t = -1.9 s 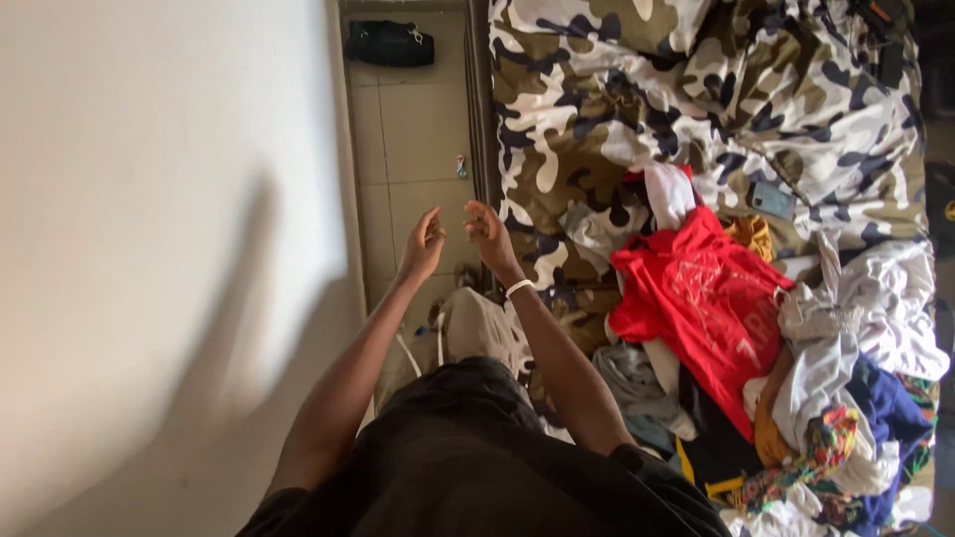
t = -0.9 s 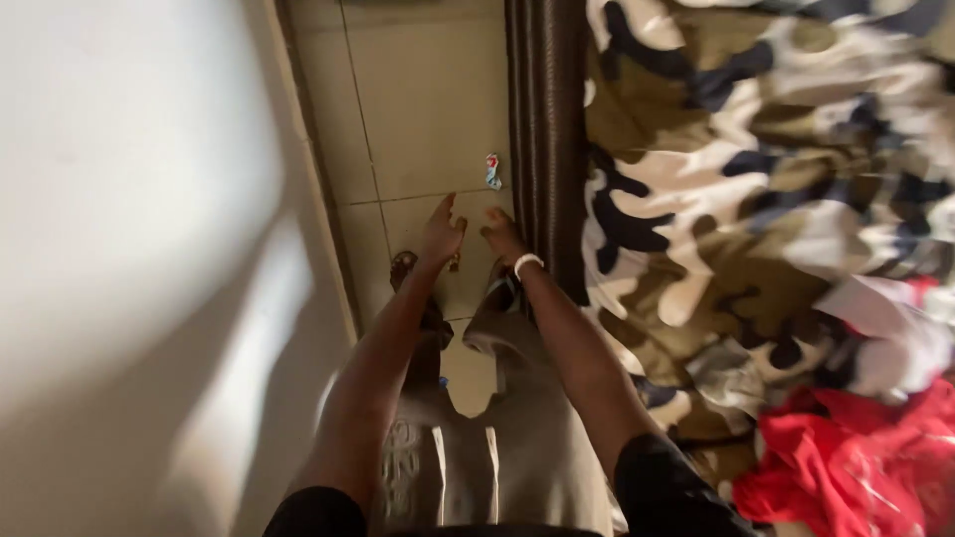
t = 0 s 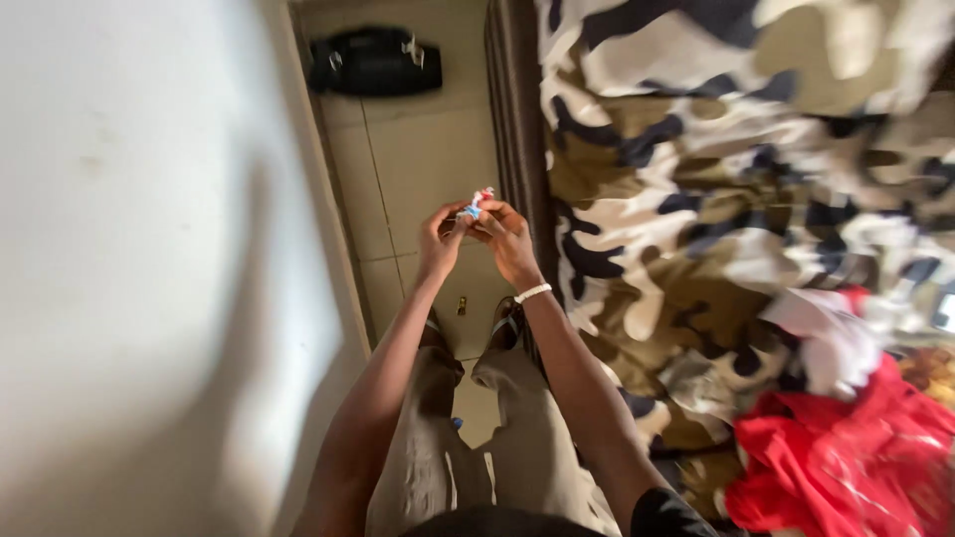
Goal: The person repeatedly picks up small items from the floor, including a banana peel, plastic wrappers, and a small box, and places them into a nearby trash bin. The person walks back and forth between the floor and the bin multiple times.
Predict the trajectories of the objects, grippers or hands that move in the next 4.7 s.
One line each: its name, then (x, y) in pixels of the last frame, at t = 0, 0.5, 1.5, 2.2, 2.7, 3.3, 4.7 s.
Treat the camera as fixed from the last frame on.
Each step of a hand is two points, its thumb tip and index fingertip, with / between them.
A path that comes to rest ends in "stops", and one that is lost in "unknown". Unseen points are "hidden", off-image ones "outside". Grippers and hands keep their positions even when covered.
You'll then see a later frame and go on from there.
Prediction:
red, blue and green printed wrapper: (476, 204) (656, 367) outside outside outside outside outside
left hand: (467, 217)/(467, 204) (651, 407)/(652, 355) outside outside outside outside outside
right hand: (483, 213)/(479, 206) (680, 376)/(689, 350) outside outside outside outside outside

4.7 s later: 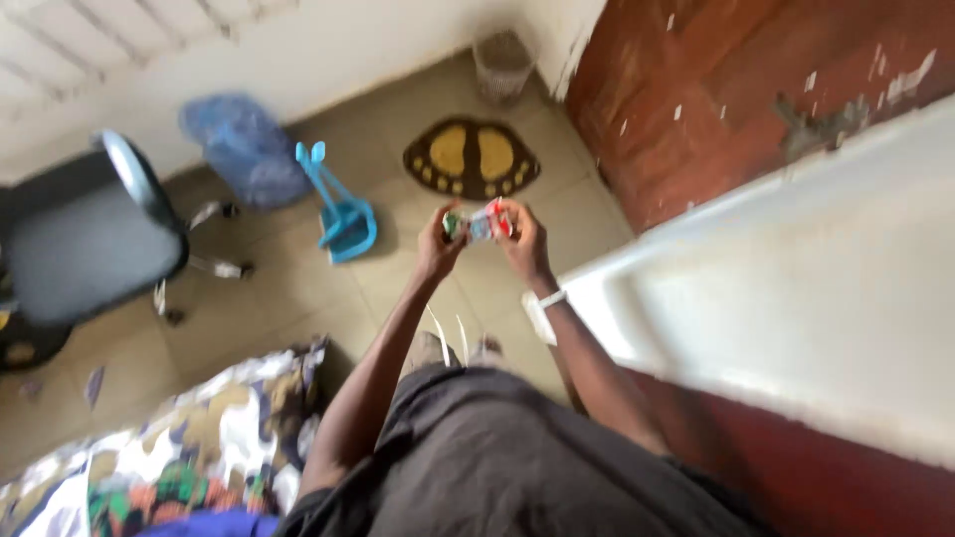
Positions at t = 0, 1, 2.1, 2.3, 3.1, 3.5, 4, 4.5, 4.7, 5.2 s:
red, blue and green printed wrapper: (479, 225) (516, 4) outside outside hidden hidden hidden hidden hidden hidden
left hand: (466, 230)/(457, 200) outside outside outside (336, 114)/(312, 119) (331, 339)/(312, 360) outside outside outside outside
right hand: (496, 223)/(499, 203) outside outside outside (342, 50)/(319, 45) (288, 279)/(264, 289) (295, 535)/outside outside outside outside

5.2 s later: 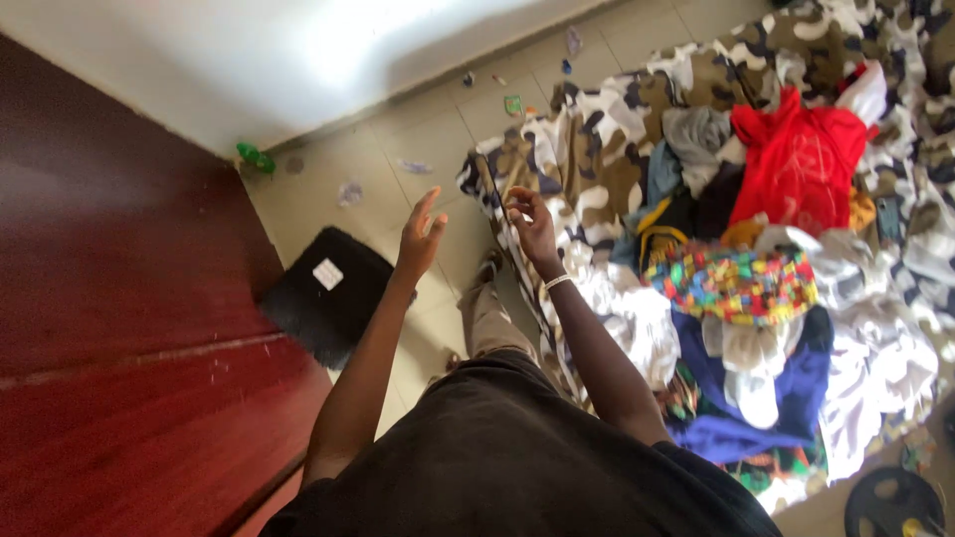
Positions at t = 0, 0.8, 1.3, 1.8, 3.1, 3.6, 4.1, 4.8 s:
small gold candy wrapper: hidden (660, 51) (660, 51) (660, 51) (660, 51) (650, 64) (673, 36) outside
left hand: (445, 215)/(436, 188) (463, 6)/outside outside outside (675, 8)/(675, 7) (645, 65)/(645, 60) (673, 17)/(673, 21) outside
right hand: (512, 209)/(515, 189) (522, 15)/(528, 2) outside outside (679, 14)/(684, 17) (649, 65)/(657, 65) (670, 31)/(669, 33) outside

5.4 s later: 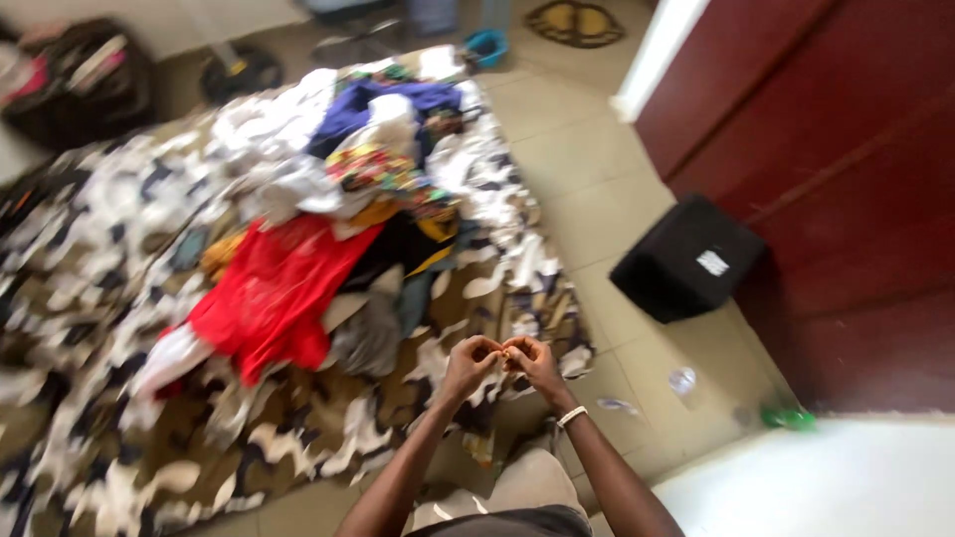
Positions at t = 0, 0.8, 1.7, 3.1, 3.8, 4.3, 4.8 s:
small gold candy wrapper: (504, 354) (694, 232) (668, 45) outside outside hidden hidden
left hand: (497, 355)/(496, 353) (684, 233)/(684, 229) (660, 51)/(659, 49) outside outside outside outside
right hand: (511, 349)/(505, 349) (706, 237)/(699, 234) (676, 36)/(670, 36) outside outside outside outside

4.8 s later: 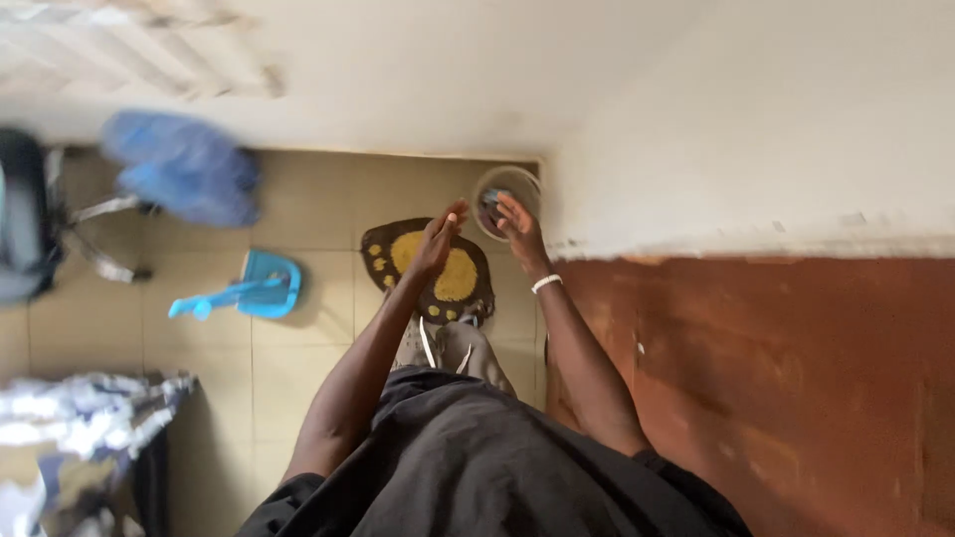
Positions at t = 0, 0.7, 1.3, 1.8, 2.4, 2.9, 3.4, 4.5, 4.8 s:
left hand: (453, 215)/(463, 203) (19, 504)/(17, 472) outside outside outside outside outside outside outside
right hand: (497, 217)/(500, 193) (52, 432)/(16, 410) outside outside outside outside outside outside outside

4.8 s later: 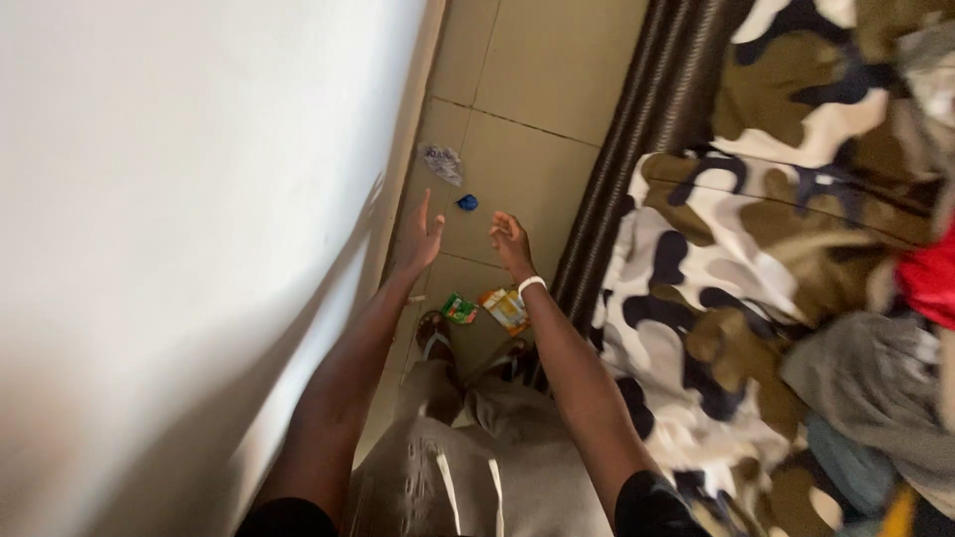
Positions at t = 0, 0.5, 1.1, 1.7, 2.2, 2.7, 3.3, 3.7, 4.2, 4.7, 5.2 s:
clear plastic sachet with purple print: (442, 163) (444, 162) (583, 254) outside outside outside outside outside outside outside outside
left hand: (443, 214)/(426, 191) (446, 165)/(443, 147) (532, 239)/(512, 193) outside outside outside outside outside outside outside outside
right hand: (493, 223)/(495, 210) (446, 174)/(445, 154) (582, 284)/(591, 254) outside outside outside outside outside outside outside outside

